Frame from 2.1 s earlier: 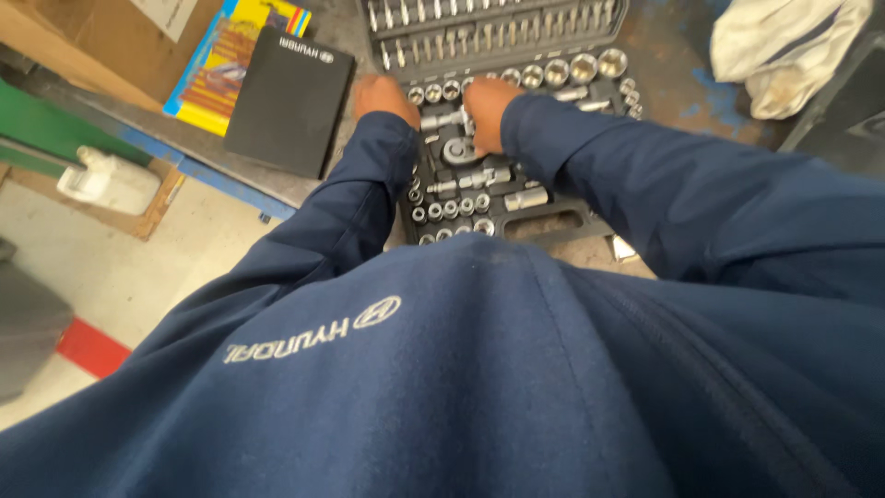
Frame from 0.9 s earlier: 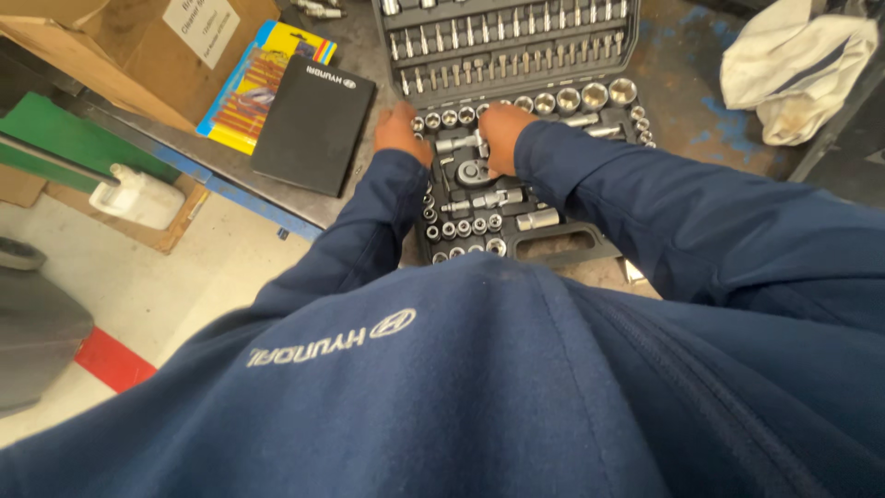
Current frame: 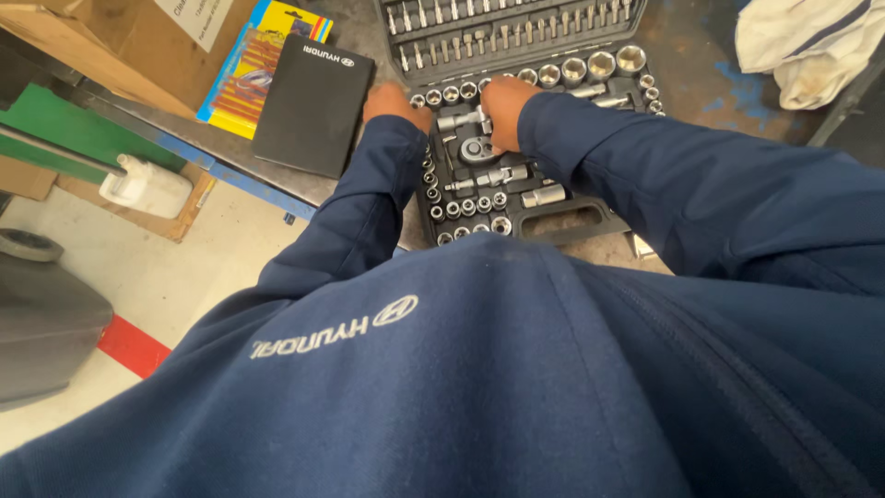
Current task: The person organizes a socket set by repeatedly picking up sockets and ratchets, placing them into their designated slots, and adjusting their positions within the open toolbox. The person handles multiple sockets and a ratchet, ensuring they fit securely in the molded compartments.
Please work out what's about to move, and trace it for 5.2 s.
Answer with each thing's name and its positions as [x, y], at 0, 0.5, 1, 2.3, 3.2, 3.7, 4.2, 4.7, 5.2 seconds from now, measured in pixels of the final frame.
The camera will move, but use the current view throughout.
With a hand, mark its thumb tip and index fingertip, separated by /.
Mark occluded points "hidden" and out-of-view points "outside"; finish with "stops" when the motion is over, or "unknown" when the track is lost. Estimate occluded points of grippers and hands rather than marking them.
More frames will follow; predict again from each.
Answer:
left hand: [424, 109]/[402, 96] [422, 133]/[396, 124] [424, 139]/[410, 125] [425, 152]/[421, 149] [421, 142]/[414, 138] [421, 155]/[411, 148] [422, 144]/[411, 141] [448, 154]/[439, 133] [448, 165]/[439, 139]
right hand: [499, 153]/[503, 130] [497, 154]/[497, 124] [494, 160]/[490, 125] [496, 154]/[497, 128] [496, 153]/[493, 120] [494, 153]/[497, 126] [493, 150]/[488, 111] [494, 154]/[492, 120] [493, 155]/[496, 126]

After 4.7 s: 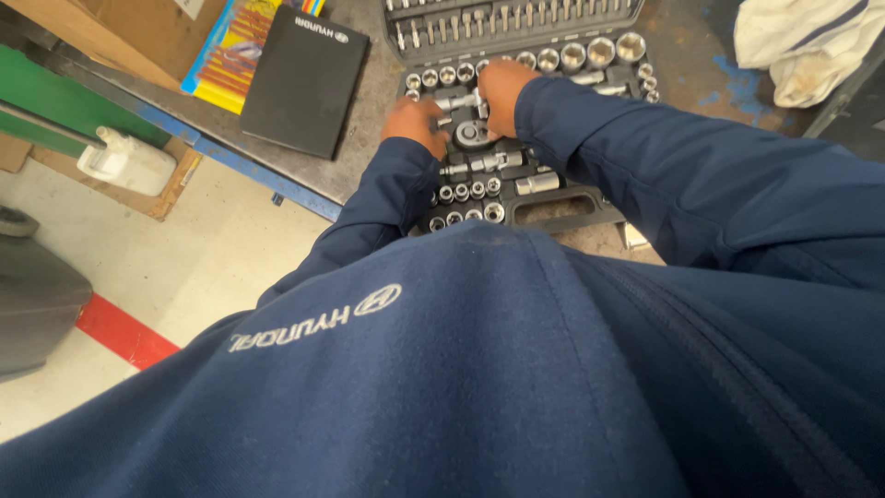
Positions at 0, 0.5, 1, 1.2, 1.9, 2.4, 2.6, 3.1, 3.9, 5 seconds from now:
left hand: [445, 138]/[436, 116] [445, 149]/[435, 122] [439, 147]/[441, 121] [448, 146]/[434, 123] [443, 148]/[439, 131] [472, 152]/[471, 128] [470, 150]/[470, 129] [468, 143]/[468, 122] [447, 171]/[445, 159] [480, 140]/[482, 141]
right hand: [492, 138]/[490, 103] [491, 139]/[494, 110] [489, 141]/[487, 106] [491, 138]/[493, 108] [490, 143]/[490, 112] [488, 142]/[492, 109] [492, 141]/[488, 105] [493, 134]/[492, 101] [499, 169]/[511, 147] [503, 162]/[495, 134]

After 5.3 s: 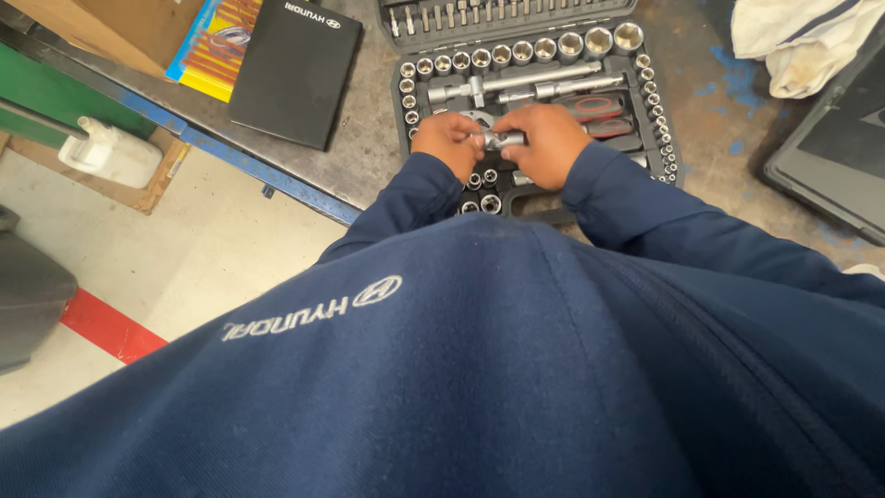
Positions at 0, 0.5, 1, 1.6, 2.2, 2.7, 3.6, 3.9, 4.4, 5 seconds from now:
chrome universal joint adapter: [501, 140] [494, 151] [494, 149] [493, 158] [495, 152] [501, 147] [495, 156] stops
left hand: [477, 141]/[477, 134] [471, 160]/[473, 151] [469, 161]/[475, 145] [473, 163]/[475, 159] [457, 145]/[464, 132] [488, 157]/[491, 146] [478, 159]/[485, 149] stops
right hand: [503, 152]/[495, 128] [503, 160]/[495, 141] [508, 153]/[503, 139] [510, 157]/[508, 146] [517, 146]/[513, 137] [516, 147]/[520, 133] [507, 157]/[511, 143] stops

